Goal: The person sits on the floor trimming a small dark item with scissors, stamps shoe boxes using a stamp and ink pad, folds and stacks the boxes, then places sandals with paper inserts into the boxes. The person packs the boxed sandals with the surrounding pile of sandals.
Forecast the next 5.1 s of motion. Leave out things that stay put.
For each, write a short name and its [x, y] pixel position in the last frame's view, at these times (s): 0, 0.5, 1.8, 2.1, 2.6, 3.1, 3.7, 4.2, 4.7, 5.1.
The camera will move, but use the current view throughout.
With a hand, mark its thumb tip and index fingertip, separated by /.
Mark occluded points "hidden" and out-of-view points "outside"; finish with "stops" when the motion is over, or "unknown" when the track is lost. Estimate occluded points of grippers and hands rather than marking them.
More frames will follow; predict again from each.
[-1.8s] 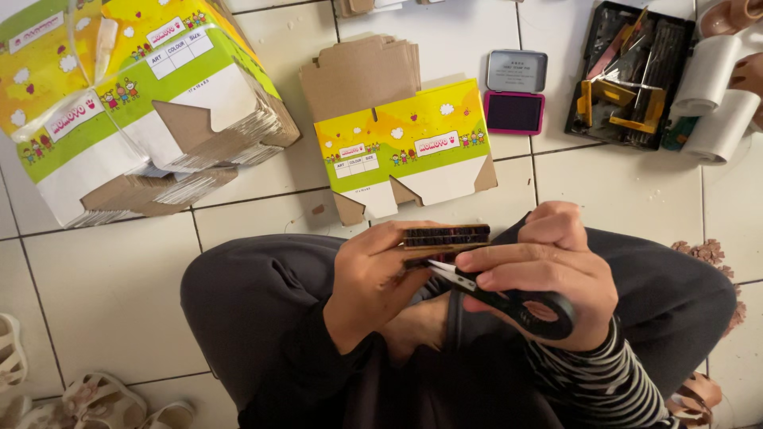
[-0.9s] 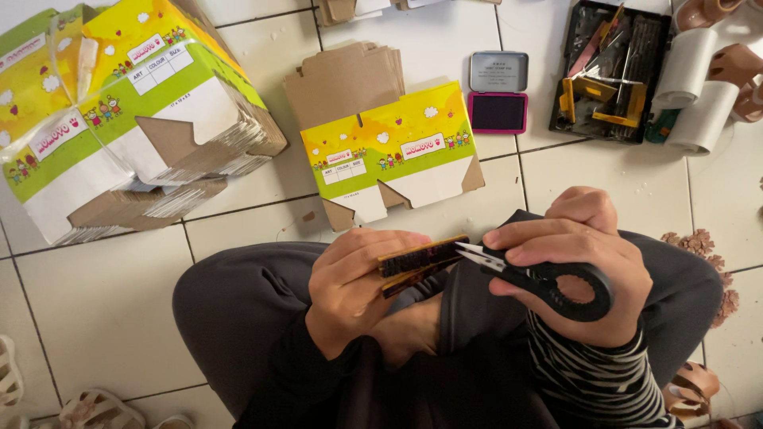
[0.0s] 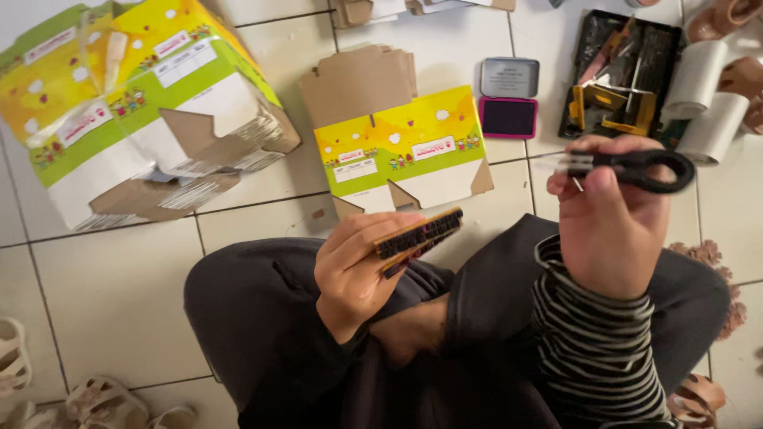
black thread snips: [622, 167] [574, 161] [563, 178] [560, 185] [526, 210] [492, 271] [486, 268] [508, 264] [488, 276] [511, 263]
wide yellow rubber type holder: [418, 234] [398, 228] [403, 237] [405, 237] [410, 237] [441, 249] [440, 247] [434, 242] [432, 240] [435, 245]
thin yellow rubber stamp: [415, 255] [394, 250] [401, 257] [401, 258] [404, 259] [418, 283] [418, 279] [421, 264] stops
left hand: [419, 241]/[413, 228] [400, 236]/[394, 222] [405, 238]/[400, 227] [404, 242]/[401, 228] [408, 242]/[405, 228] [419, 266]/[422, 257] [428, 268]/[427, 252] [429, 263]/[433, 244] [423, 258]/[429, 242] [435, 262]/[434, 249]
right hand: [597, 174]/[608, 156] [550, 171]/[561, 150] [543, 195]/[556, 170] [533, 201]/[548, 175] [497, 231]/[549, 175] [455, 277]/[521, 258] [451, 277]/[512, 258] [470, 274]/[537, 248] [451, 280]/[506, 269] [473, 277]/[533, 250]

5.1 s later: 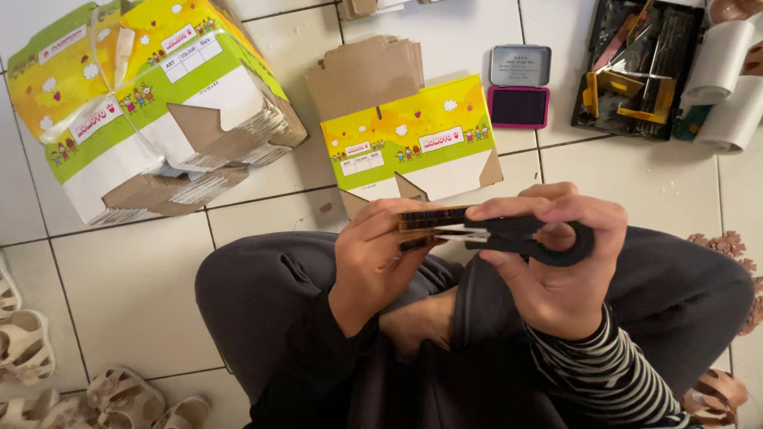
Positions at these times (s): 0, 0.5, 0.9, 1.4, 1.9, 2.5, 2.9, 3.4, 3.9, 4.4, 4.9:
black thread snips: [519, 237] [573, 198] [482, 206] [616, 88] [619, 88] stops
wide yellow rubber type holder: [436, 217] [441, 217] [432, 200] [583, 91] [637, 67] hidden hidden hidden hidden hidden hidden
thin yellow rubber stamp: [423, 242] [436, 235] [429, 220] [423, 183] [448, 160] [425, 161] [543, 95] [518, 91] [358, 151] [342, 157] [392, 129]
left hand: [437, 236]/[435, 221] [439, 236]/[440, 215] [433, 220]/[434, 207] [427, 191]/[428, 176] [446, 169]/[453, 160] [425, 168]/[429, 163] [326, 160]/[323, 152] [339, 157]/[329, 161] [334, 157]/[326, 158] [332, 159]/[322, 161] [310, 152]/[313, 156]
right hand: [477, 248]/[541, 212] [544, 211]/[580, 172] [445, 211]/[446, 200] [600, 98]/[593, 98] [631, 77]/[651, 56] [430, 173]/[424, 162] [543, 98]/[546, 95] [524, 88]/[518, 86] [368, 161]/[356, 149] [354, 167]/[344, 158] [395, 134]/[386, 128]

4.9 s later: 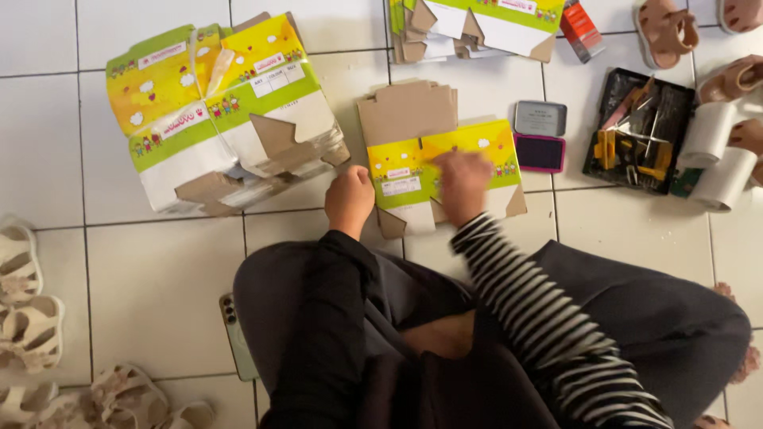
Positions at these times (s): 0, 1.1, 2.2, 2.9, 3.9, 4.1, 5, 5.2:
thin yellow rubber stamp: [444, 163] [581, 140] [405, 181] [401, 179] [599, 110] [586, 137] [463, 155] [405, 174]
flat yellow-green shoe box: hidden [448, 156] [448, 156] [448, 156] [495, 10] [489, 13] stops
left hand: [364, 175]/[364, 180] [408, 155]/[396, 136] [381, 180]/[382, 187] [388, 178]/[376, 180] [413, 98]/[384, 75] [416, 155]/[399, 136] [385, 177]/[381, 175] [383, 178]/[380, 175]
right hand: [445, 167]/[438, 162] [583, 136]/[582, 138] [413, 186]/[406, 175] [414, 184]/[404, 180] [604, 110]/[600, 116] [591, 133]/[590, 134] [466, 160]/[457, 149] [413, 182]/[405, 170]

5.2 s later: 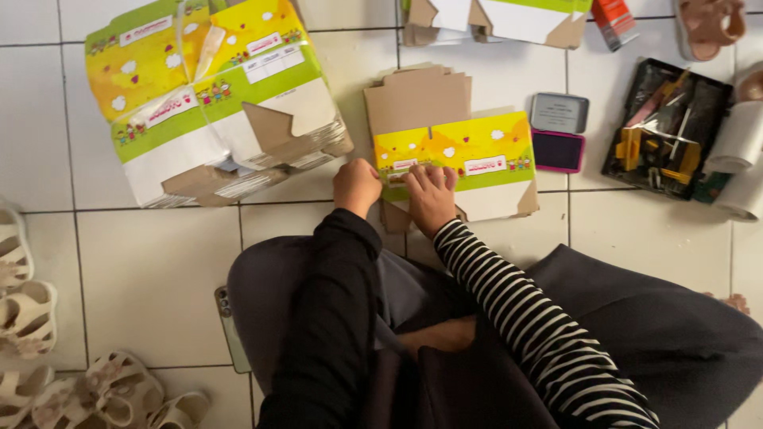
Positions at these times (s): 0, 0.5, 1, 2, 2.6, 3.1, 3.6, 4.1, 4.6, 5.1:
thin yellow rubber stamp: [403, 178] [399, 178] [500, 164] [576, 148] [493, 155] [400, 182] [400, 180] [516, 211] [584, 194] [577, 147]
flat yellow-green shoe box: hidden hidden hidden [449, 156] [449, 156] [449, 156] [449, 156] [448, 158] [469, 150] [524, 4]
left hand: [379, 179]/[377, 175] [390, 181]/[377, 180] [376, 187]/[368, 191] [405, 162]/[398, 143] [380, 184]/[370, 186] [382, 179]/[369, 180] [388, 182]/[374, 182] [388, 206]/[380, 209] [402, 206]/[381, 191] [386, 192]/[373, 174]
right hand: [411, 187]/[402, 173] [415, 187]/[403, 179] [502, 162]/[505, 157] [580, 145]/[577, 146] [495, 159]/[486, 149] [408, 186]/[399, 174] [405, 185]/[397, 178] [520, 203]/[524, 203] [593, 192]/[582, 184] [581, 145]/[580, 148]

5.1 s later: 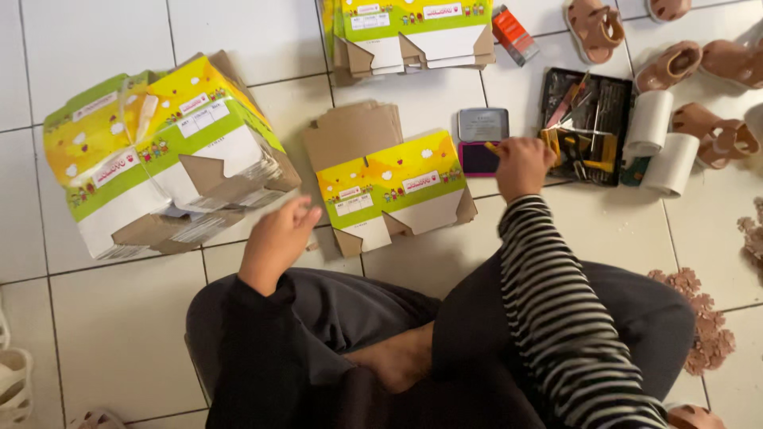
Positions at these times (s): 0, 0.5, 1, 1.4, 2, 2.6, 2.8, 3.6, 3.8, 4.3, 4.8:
black thread snips: [571, 150] [571, 150] [571, 150] [571, 150] [571, 150] [571, 150] [571, 150] [571, 150] [571, 150] [557, 147] [544, 143]
thin yellow rubber stamp: [497, 149] [485, 157] [347, 203] [345, 203] [396, 174] [479, 209] [540, 149] [417, 222] [427, 225] [440, 224] [452, 224]
flat yellow-green shoe box: [389, 179] [389, 179] [389, 179] [389, 179] [389, 179] [386, 179] [404, 96] [412, 37] stops
left hand: [319, 213]/[308, 199] [319, 215]/[317, 219] [326, 209]/[317, 206] [328, 210]/[320, 208] [312, 193]/[314, 198] [329, 233]/[314, 229] [310, 168]/[305, 165] [417, 228]/[419, 216] [429, 236]/[428, 224] [445, 234]/[446, 223] [456, 234]/[458, 226]
right hand: [500, 147]/[501, 149] [490, 155]/[489, 157] [359, 208]/[349, 198] [356, 210]/[344, 203] [404, 181]/[403, 178] [479, 203]/[474, 203] [552, 150]/[552, 145] [433, 232]/[431, 227] [542, 181]/[535, 171] [574, 146]/[585, 139] [532, 148]/[544, 135]

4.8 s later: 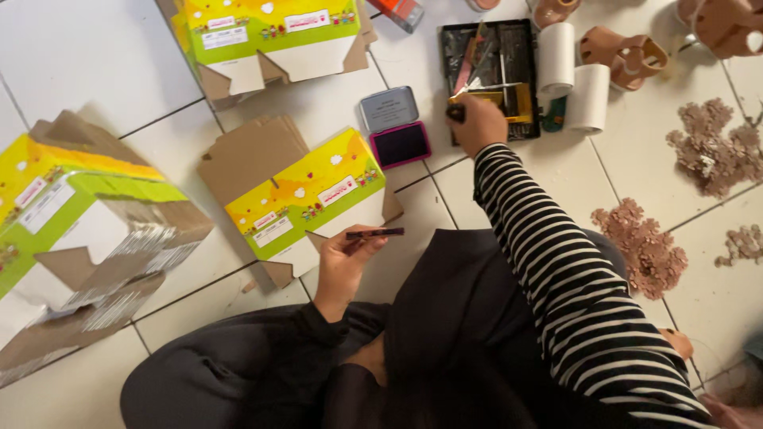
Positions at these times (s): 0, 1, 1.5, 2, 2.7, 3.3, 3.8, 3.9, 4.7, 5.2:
black thread snips: [457, 112] [511, 85] [425, 196] [404, 241] [459, 243] [393, 315] [386, 329] [376, 340] [387, 307] [401, 326]
wide yellow rubber type holder: hidden [482, 101] [380, 217] [312, 279] [321, 286] [334, 289] [326, 277] [324, 273] [328, 284] [344, 295]
thin yellow rubber stamp: [374, 232] [373, 230] [361, 269] [320, 301] [325, 308] [323, 320] [314, 307] [316, 300] [316, 316] [333, 327]
left hand: [381, 242]/[381, 232] [378, 241]/[378, 229] [371, 273]/[362, 254] [325, 300]/[312, 288] [329, 303]/[318, 291] [337, 311]/[328, 296] [326, 302]/[318, 289] [324, 297]/[316, 284] [330, 311]/[319, 293] [348, 315]/[338, 304]
right hand: [447, 120]/[455, 103] [489, 88]/[487, 89] [393, 222]/[390, 209] [390, 268]/[383, 238] [419, 273]/[438, 234] [357, 333]/[367, 300] [348, 318]/[365, 313] [346, 320]/[359, 322] [351, 321]/[359, 296] [354, 330]/[379, 310]

